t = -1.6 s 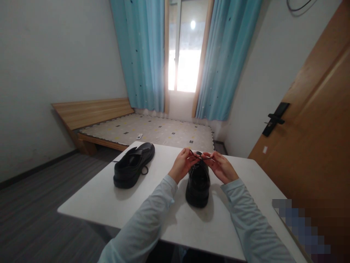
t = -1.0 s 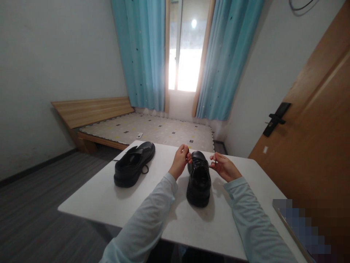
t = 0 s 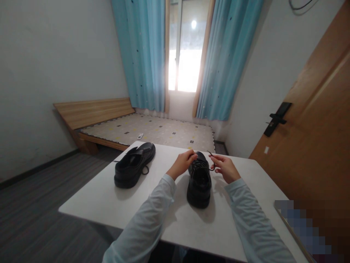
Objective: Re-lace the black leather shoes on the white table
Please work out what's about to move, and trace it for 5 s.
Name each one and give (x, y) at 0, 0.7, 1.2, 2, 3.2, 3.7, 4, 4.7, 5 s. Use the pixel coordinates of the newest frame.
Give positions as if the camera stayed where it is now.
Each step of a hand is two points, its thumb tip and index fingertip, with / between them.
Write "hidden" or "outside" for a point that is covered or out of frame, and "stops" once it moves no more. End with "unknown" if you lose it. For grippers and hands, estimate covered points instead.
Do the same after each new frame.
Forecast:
left hand: (197, 156)/(196, 160) (197, 166)/(197, 165) (197, 166)/(197, 163) (194, 165)/(198, 163) (200, 161)/(202, 160) (201, 162)/(201, 161) (201, 164)/(200, 163) (201, 164)/(201, 164) (197, 164)/(197, 163)
right hand: (209, 158)/(209, 158) (207, 170)/(210, 171) (212, 169)/(209, 175) (205, 162)/(201, 159) (203, 163)/(200, 160) (203, 163)/(201, 159) (203, 163)/(201, 161) (203, 165)/(205, 165) (205, 165)/(207, 166)

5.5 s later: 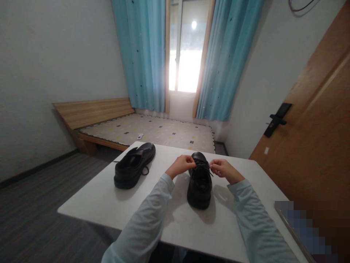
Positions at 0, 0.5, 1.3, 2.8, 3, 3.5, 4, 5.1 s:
black leather shoe with laces: (200, 183) (200, 183) (200, 183) (199, 179) (200, 178) (220, 171) (240, 167) (245, 165)
black shoelace: (202, 167) (202, 168) (202, 167) (201, 164) (203, 165) (220, 157) hidden hidden
left hand: (194, 165)/(194, 167) (194, 166)/(191, 168) (194, 166)/(191, 168) (188, 161)/(189, 162) (187, 162)/(188, 162) (187, 163)/(189, 163) (186, 165)/(189, 164) (186, 167)/(189, 167)
right hand: (210, 167)/(211, 168) (212, 169)/(211, 170) (211, 172)/(211, 172) (197, 195)/(198, 191) (201, 191)/(202, 187) (225, 174)/(223, 167) (245, 171)/(245, 168) (250, 169)/(249, 162)

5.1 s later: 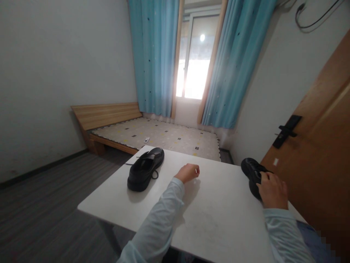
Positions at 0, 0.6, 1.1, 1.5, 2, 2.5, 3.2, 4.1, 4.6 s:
black leather shoe with laces: (256, 177) (263, 182) stops
unlaced black leather shoe: (145, 169) (145, 169) (144, 168) (145, 166) (164, 158) (199, 179) (205, 188) stops
gray insole: hidden hidden hidden hidden (138, 181) (138, 181) (138, 181) (138, 181) (148, 171)
left hand: (196, 174)/(198, 174) (183, 164)/(184, 161) (149, 169)/(150, 162) (149, 167)/(150, 168) (166, 164)/(167, 164) (208, 189)/(208, 189) (221, 196)/(219, 196) (184, 158)/(186, 159) (162, 162)/(163, 155)
right hand: (260, 180)/(260, 174) (229, 181)/(225, 180) (228, 185)/(222, 184) (217, 188)/(213, 190) (210, 185)/(205, 183) (221, 178)/(216, 171) (222, 176)/(218, 173) (219, 182)/(218, 172) (219, 181)/(217, 172)

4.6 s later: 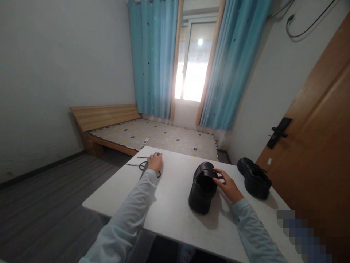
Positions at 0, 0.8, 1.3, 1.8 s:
gray insole: (150, 168) (157, 160) (170, 169) (198, 179)
left hand: (162, 161)/(162, 155) (169, 156)/(165, 143) (175, 160)/(178, 159) (199, 156)/(204, 158)

